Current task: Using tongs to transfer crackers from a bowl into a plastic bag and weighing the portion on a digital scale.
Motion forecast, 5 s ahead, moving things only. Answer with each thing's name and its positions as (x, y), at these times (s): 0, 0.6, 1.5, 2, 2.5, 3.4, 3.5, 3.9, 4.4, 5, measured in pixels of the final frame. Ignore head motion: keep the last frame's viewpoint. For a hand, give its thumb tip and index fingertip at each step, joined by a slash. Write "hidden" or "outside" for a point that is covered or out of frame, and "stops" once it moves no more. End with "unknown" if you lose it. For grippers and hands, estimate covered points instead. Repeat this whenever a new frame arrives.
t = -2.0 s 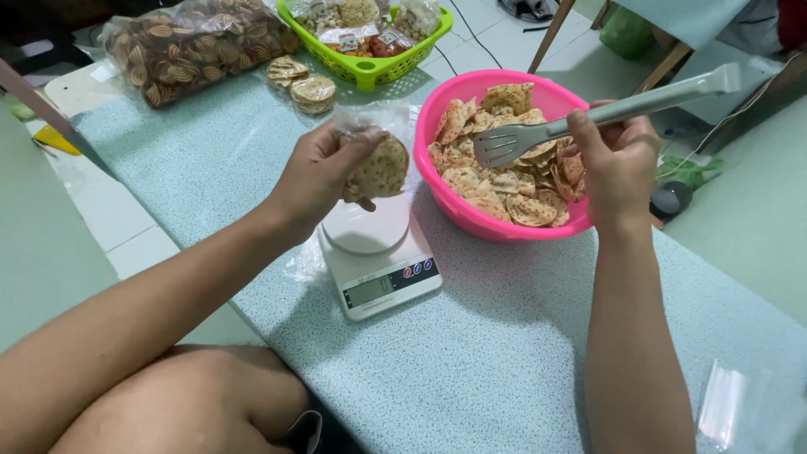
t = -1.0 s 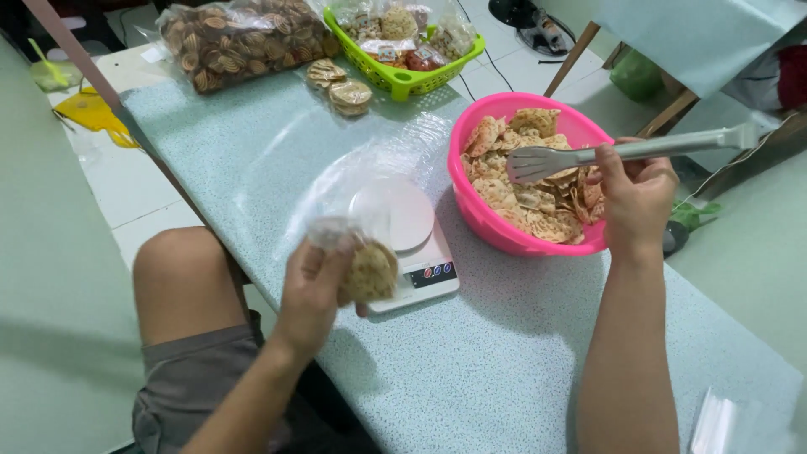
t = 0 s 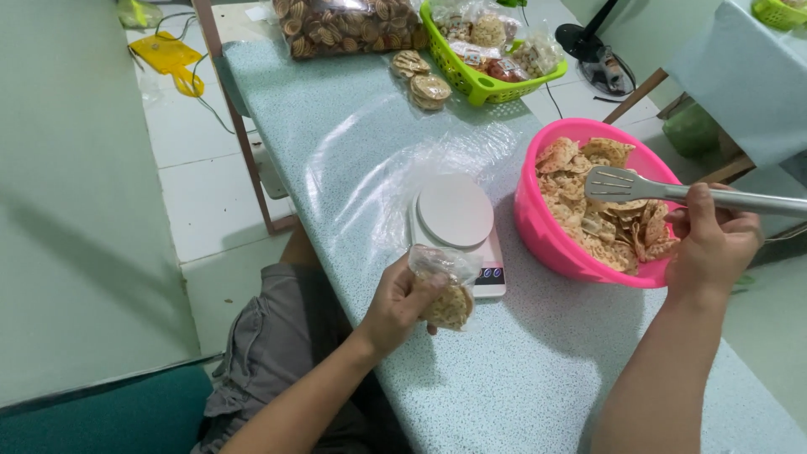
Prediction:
metal tongs: (706, 198) (741, 202) (735, 200) (727, 198) (720, 195) (724, 197) (732, 195) (729, 202) (637, 192) (730, 177)
small clear plastic bag of crackers: (444, 290) (452, 287) (444, 301) (447, 299) (447, 305) (446, 305) (451, 307) (494, 275) (485, 291) (464, 245)
left hand: (444, 283)/(452, 269) (455, 301)/(452, 265) (436, 290)/(439, 280) (441, 292)/(439, 279) (443, 292)/(444, 282) (435, 304)/(448, 291) (444, 304)/(455, 289) (493, 271)/(504, 260) (491, 293)/(499, 266) (464, 252)/(461, 234)
right hand: (699, 184)/(706, 193) (725, 186)/(731, 195) (717, 185)/(724, 194) (707, 183)/(710, 196) (697, 181)/(701, 194) (701, 183)/(704, 187) (714, 182)/(718, 186) (749, 199)/(749, 174) (567, 238)/(579, 200) (733, 170)/(735, 156)

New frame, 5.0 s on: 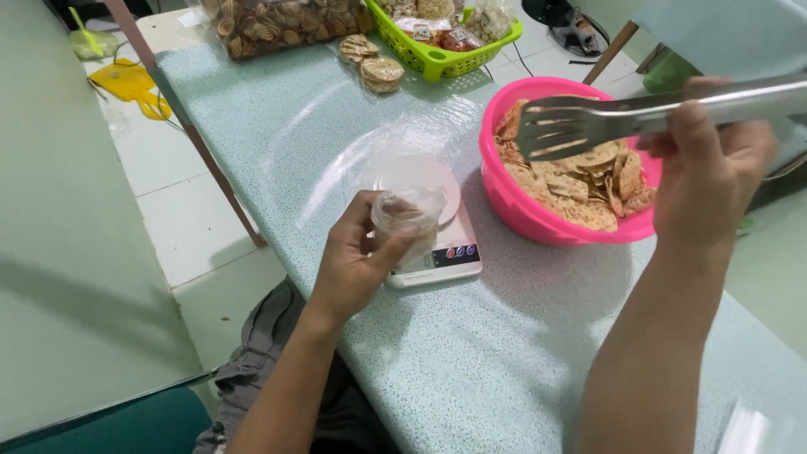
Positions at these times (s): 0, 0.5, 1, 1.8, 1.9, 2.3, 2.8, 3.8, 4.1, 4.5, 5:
metal tongs: (681, 111) (656, 134) (662, 136) (673, 136) (674, 134) (676, 134) (686, 133) (706, 133) (711, 134) (696, 134) (690, 142)
small clear plastic bag of crackers: (409, 224) (388, 204) (370, 173) (429, 193) (429, 193) (429, 193) (427, 222) (433, 260) (431, 231) (430, 245) (428, 247)
left hand: (412, 233)/(408, 214) (399, 210)/(394, 198) (365, 172)/(366, 164) (338, 197)/(345, 187) (354, 202)/(360, 197) (415, 228)/(417, 209) (410, 221)/(398, 223) (412, 256)/(423, 224) (417, 231)/(405, 207) (403, 215)/(422, 201) (403, 221)/(422, 214)
right hand: (681, 102)/(684, 87) (648, 121)/(664, 145) (653, 122)/(659, 141) (651, 123)/(657, 140) (653, 122)/(660, 136) (653, 121)/(661, 138) (661, 120)/(673, 135) (698, 119)/(709, 123) (701, 115)/(717, 132) (659, 120)/(672, 129) (646, 120)/(697, 133)

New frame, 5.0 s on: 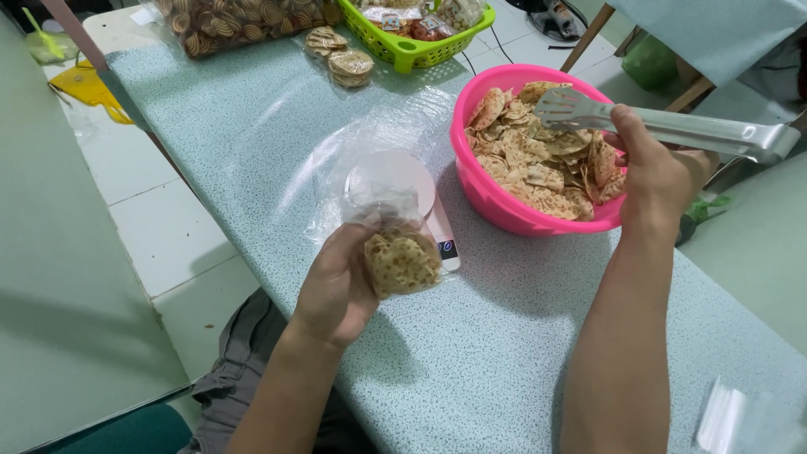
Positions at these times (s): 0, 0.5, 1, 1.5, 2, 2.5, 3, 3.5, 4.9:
metal tongs: (664, 125) (667, 124) (674, 127) (686, 117) (625, 127) (595, 154) (597, 166) (600, 138) (653, 116)
small clear plastic bag of crackers: (397, 248) (400, 243) (399, 244) (402, 244) (416, 261) (412, 273) (418, 288) (411, 255) (383, 181)
round speckled cracker: hidden hidden hidden (550, 87) (430, 175) (424, 277) (425, 294) hidden hidden
left hand: (370, 222)/(391, 213) (379, 217)/(394, 195) (377, 219)/(389, 194) (376, 220)/(385, 194) (410, 244)/(427, 222) (407, 251)/(435, 243) (406, 306)/(421, 250) (409, 256)/(418, 244) (342, 221)/(343, 192)
right hand: (619, 103)/(671, 115) (638, 105)/(646, 128) (641, 102)/(671, 121) (672, 99)/(706, 135) (627, 134)/(676, 100) (557, 189)/(585, 143) (558, 213)/(568, 170) (566, 171)/(571, 118) (640, 102)/(664, 132)

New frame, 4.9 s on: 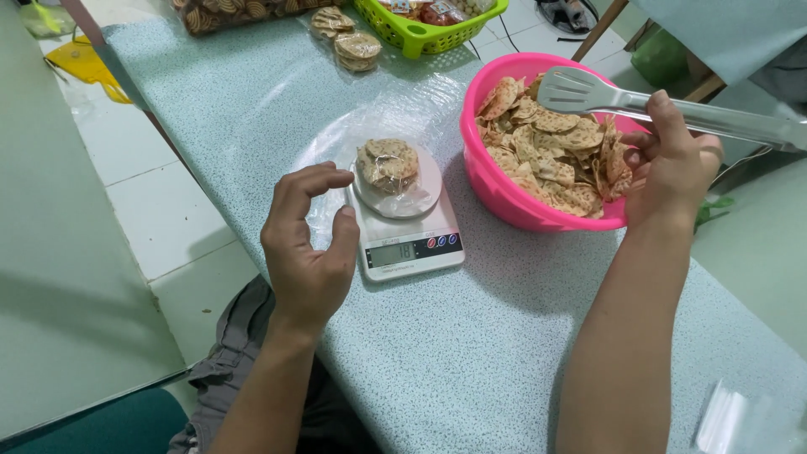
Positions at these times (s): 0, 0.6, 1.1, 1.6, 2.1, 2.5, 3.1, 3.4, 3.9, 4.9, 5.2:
small clear plastic bag of crackers: (390, 170) (390, 170) (392, 218) (337, 252) (383, 191) (388, 171) (388, 171) (388, 171) (396, 203) (368, 208) (374, 225)
left hand: (345, 211)/(348, 181) (375, 207)/(373, 191) (371, 208)/(374, 209) (308, 206)/(326, 220) (364, 197)/(376, 195) (345, 204)/(319, 161) (367, 208)/(356, 200) (377, 208)/(364, 202) (394, 215)/(380, 218) (336, 183)/(361, 161) (365, 215)/(387, 191)
right hand: (659, 96)/(681, 128) (658, 95)/(683, 132) (656, 94)/(681, 126) (652, 94)/(681, 129) (650, 94)/(678, 128) (648, 92)/(674, 122) (646, 94)/(676, 125) (647, 94)/(674, 123) (649, 94)/(678, 126) (642, 96)/(670, 124) (641, 96)/(669, 121)

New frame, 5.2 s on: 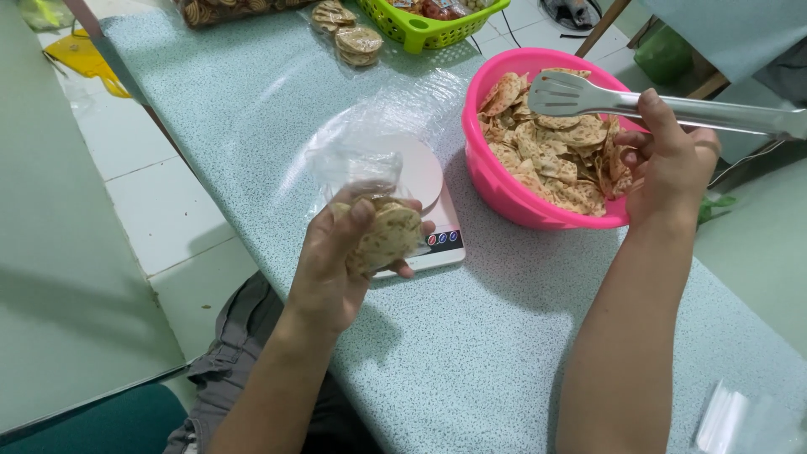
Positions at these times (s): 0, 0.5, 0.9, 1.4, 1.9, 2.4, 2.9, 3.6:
metal tongs: (666, 110) (670, 109) (670, 111) (692, 120) (683, 115) (717, 99) (639, 122) (657, 102)
small clear plastic bag of crackers: (376, 222) (375, 210) (383, 215) (382, 215) (385, 216) (416, 237) (430, 253) (410, 219)
round speckled cracker: hidden hidden hidden hidden hidden (581, 131) (454, 233) hidden
left hand: (366, 211)/(389, 187) (402, 213)/(390, 190) (411, 224)/(415, 198) (414, 224)/(412, 198) (416, 225)/(411, 200) (440, 266)/(431, 223) (455, 305)/(457, 244) (421, 240)/(423, 202)
right hand: (647, 92)/(675, 118) (651, 93)/(682, 124) (643, 94)/(678, 109) (694, 105)/(709, 110) (672, 98)/(685, 101) (736, 79)/(747, 90) (645, 102)/(658, 74) (712, 80)/(721, 46)

